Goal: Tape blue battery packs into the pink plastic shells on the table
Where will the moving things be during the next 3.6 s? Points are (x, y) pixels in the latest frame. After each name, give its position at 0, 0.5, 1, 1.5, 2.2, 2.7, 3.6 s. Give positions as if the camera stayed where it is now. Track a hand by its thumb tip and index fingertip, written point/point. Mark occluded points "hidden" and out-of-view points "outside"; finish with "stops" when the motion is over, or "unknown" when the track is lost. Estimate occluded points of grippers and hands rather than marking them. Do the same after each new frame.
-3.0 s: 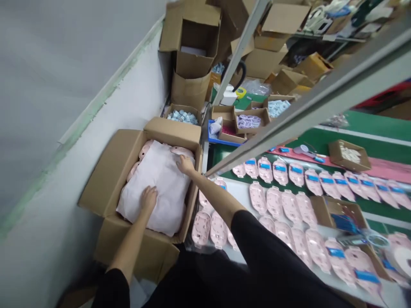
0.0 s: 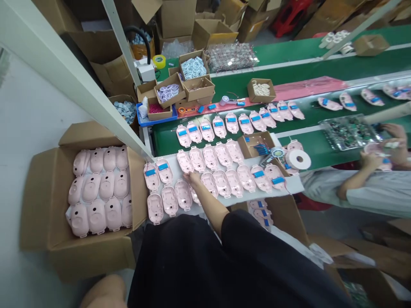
right hand: (187, 172)/(190, 171) (190, 172)/(191, 172) (216, 165)/(216, 163) (223, 155)/(226, 148) (219, 160)/(219, 153) (172, 185)/(169, 179) (170, 183)/(171, 181)

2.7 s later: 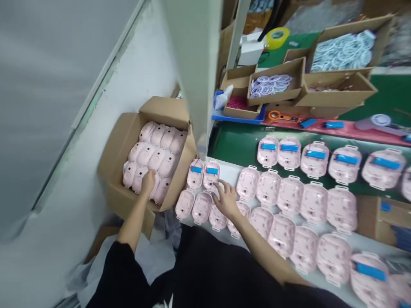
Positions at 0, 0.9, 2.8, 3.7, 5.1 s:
pink plastic shell: hidden (202, 190) (254, 175) (236, 178) hidden
pink plastic shell: hidden hidden (235, 172) (222, 173) hidden
left hand: (156, 172)/(157, 171) (188, 179)/(190, 174) (236, 166)/(237, 161) (146, 161)/(143, 153) (186, 169)/(186, 164)
right hand: (214, 193)/(213, 184) (215, 193)/(216, 190) (263, 165)/(257, 170) (161, 171)/(162, 171) (248, 164)/(246, 158)

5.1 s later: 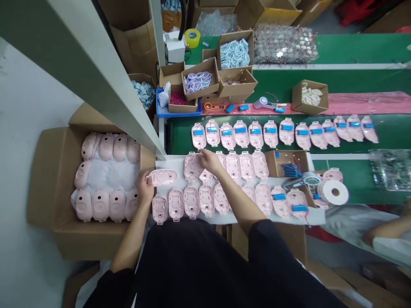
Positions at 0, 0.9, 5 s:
pink shell with blue battery: (279, 201) (279, 201) (196, 147)
pink plastic shell: (193, 166) (179, 166) hidden
left hand: (150, 178)/(149, 172) (163, 164)/(158, 158) (192, 230)/(188, 237)
right hand: (200, 156)/(197, 151) (179, 155)/(174, 152) (220, 153)/(221, 159)

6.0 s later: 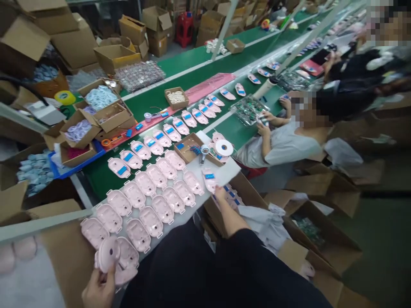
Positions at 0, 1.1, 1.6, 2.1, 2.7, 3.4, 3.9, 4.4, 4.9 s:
white tape roll: (223, 147) (223, 147) (223, 147) (223, 147) (223, 147) (223, 147) (236, 149) (220, 183) (201, 204)
pink shell with blue battery: (209, 180) (118, 171) stops
pink plastic shell: (108, 255) (162, 235) (221, 184) (213, 172) (213, 172) (210, 175) (208, 179) stops
pink plastic shell: hidden hidden hidden (214, 199) (226, 178) (218, 174) stops
left hand: (113, 262)/(107, 274) (162, 255)/(164, 259) (212, 201)/(209, 195) (208, 175)/(203, 188) (228, 178)/(226, 184) (217, 179)/(215, 178) (236, 161)/(235, 148) (230, 182)/(228, 175) (204, 209)/(200, 202)
right hand: (218, 185)/(219, 188) (161, 222)/(162, 222) (224, 182)/(221, 180) (216, 179)/(211, 178) (236, 168)/(229, 167) (228, 166)/(228, 168) (244, 151)/(243, 152) (236, 181)/(235, 182) (224, 178)/(220, 177)

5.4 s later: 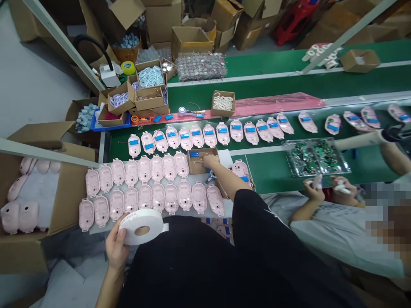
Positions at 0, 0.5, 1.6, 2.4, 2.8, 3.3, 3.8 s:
white tape roll: (141, 228) (139, 226) (138, 235) (149, 226) (146, 234) (145, 230) (118, 221)
blue battery pack: hidden (205, 162) (198, 157) (178, 204) (167, 226) (169, 215) (210, 201)
left hand: (121, 227)/(124, 216) (121, 224)/(126, 214) (122, 232)/(127, 221) (142, 222)/(148, 211) (142, 229)/(147, 221) (135, 221)/(140, 214) (103, 216)/(110, 206)
right hand: (199, 161)/(204, 158) (204, 149)/(202, 152) (195, 155)/(200, 155) (172, 210)/(172, 196) (159, 240)/(156, 210) (163, 224)/(166, 205) (209, 207)/(215, 184)

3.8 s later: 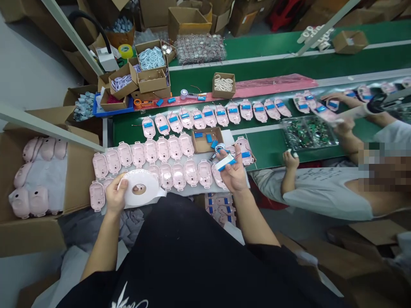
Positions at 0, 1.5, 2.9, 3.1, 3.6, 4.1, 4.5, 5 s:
white tape roll: (139, 188) (157, 193) (165, 180) (168, 179) (170, 178) (171, 176) (172, 177) (200, 179)
blue battery pack: (225, 162) (205, 168) (206, 164) (207, 165) (205, 165) (203, 165) (204, 163) (210, 163)
left hand: (127, 181)/(130, 176) (146, 184)/(146, 184) (156, 172)/(156, 172) (158, 171)/(158, 172) (160, 170)/(160, 171) (162, 166)/(160, 168) (161, 166)/(160, 167) (195, 166)/(194, 170)
right hand: (225, 165)/(228, 148) (207, 171)/(202, 169) (205, 168)/(206, 164) (205, 169)/(205, 164) (205, 170)/(202, 167) (205, 168)/(200, 166) (206, 168)/(199, 164) (219, 177)/(222, 173)

